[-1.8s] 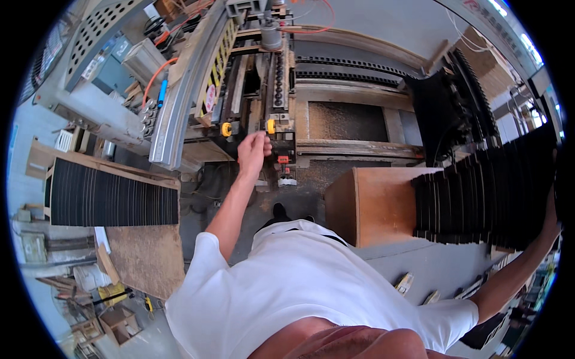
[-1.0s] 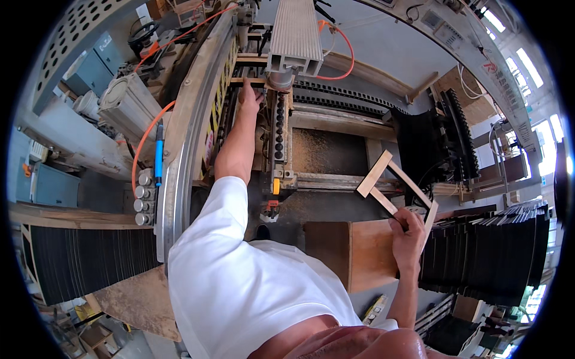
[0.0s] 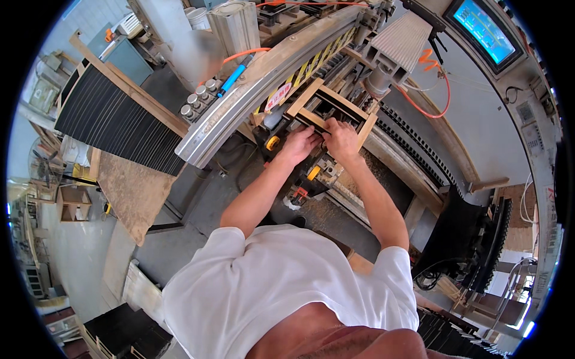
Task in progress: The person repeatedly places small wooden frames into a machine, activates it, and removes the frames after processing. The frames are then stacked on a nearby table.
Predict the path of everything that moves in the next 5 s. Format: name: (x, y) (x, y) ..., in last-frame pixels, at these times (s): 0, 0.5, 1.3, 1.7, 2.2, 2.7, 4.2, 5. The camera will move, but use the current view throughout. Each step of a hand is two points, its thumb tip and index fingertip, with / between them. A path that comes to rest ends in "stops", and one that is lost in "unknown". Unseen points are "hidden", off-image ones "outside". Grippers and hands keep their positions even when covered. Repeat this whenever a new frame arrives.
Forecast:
small wooden frame with black edges: (323, 115) (276, 168) (231, 184) (249, 187) (240, 198) (186, 188) (70, 87) (72, 81)
small wooden frame with black edges: (334, 111) (347, 89) (362, 69) (357, 69) (351, 65) (355, 68) (355, 73) (355, 73)
left hand: (312, 127)/(316, 124) (259, 182)/(265, 173) (223, 199)/(225, 194) (238, 200)/(240, 197) (236, 207)/(237, 203) (186, 200)/(186, 193) (68, 103)/(65, 104) (216, 183)/(223, 174)
right hand: (328, 134)/(331, 127) (341, 105)/(344, 100) (355, 77)/(353, 75) (349, 78)/(348, 76) (347, 77)/(347, 74) (354, 77)/(356, 73) (323, 181)/(327, 179) unknown

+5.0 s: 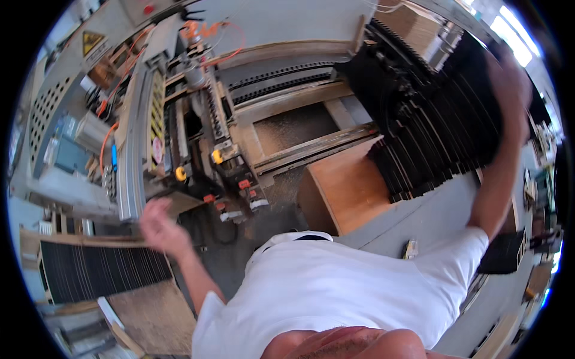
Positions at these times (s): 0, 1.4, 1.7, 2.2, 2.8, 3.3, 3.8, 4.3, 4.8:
small wooden frame with black edges: (177, 85) (192, 102) (188, 116) (190, 139) (195, 203) (195, 223) (205, 208) (203, 230) (129, 284)
small wooden frame with black edges: (503, 58) (242, 98) (191, 109) (190, 105) (187, 93) (183, 83) (192, 71) (185, 82) (180, 85)
left hand: (153, 210)/(154, 203) (191, 113)/(195, 115) (194, 134)/(193, 129) (195, 154)/(194, 150) (202, 229)/(200, 223) (201, 244)/(201, 240) (209, 225)/(208, 223) (210, 239)/(207, 240) (145, 307)/(139, 304)
right hand: (490, 52)/(497, 52) (250, 109)/(248, 106) (203, 120)/(201, 116) (197, 115)/(194, 110) (189, 104)/(185, 103) (186, 90)/(186, 91) (194, 80)/(193, 80) (188, 89)/(185, 86) (185, 90)/(184, 87)

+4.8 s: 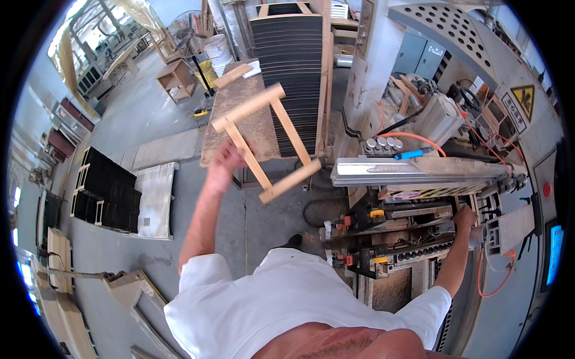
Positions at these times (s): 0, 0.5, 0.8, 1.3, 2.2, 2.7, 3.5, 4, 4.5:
small wooden frame with black edges: (266, 142) (260, 4) (297, 10) (284, 8) stops
small wooden frame with black edges: (465, 208) (464, 211) (464, 211) (464, 211) (464, 211) (464, 211) (447, 228) (431, 228) (390, 241)
small wooden frame with black edges: hidden hidden hidden hidden hidden hidden (434, 295) (436, 232) (449, 220)
left hand: (242, 148)/(247, 138) (228, 3)/(233, 2) (263, 2)/(265, 9) (267, 17)/(262, 13) (353, 288)/(359, 287) (437, 220)/(434, 222) (435, 221)/(432, 222) (414, 223)/(417, 226) (366, 227)/(372, 226)
right hand: (459, 215)/(463, 213) (430, 211)/(434, 209) (387, 249)/(392, 247) (381, 269)/(384, 269) unknown

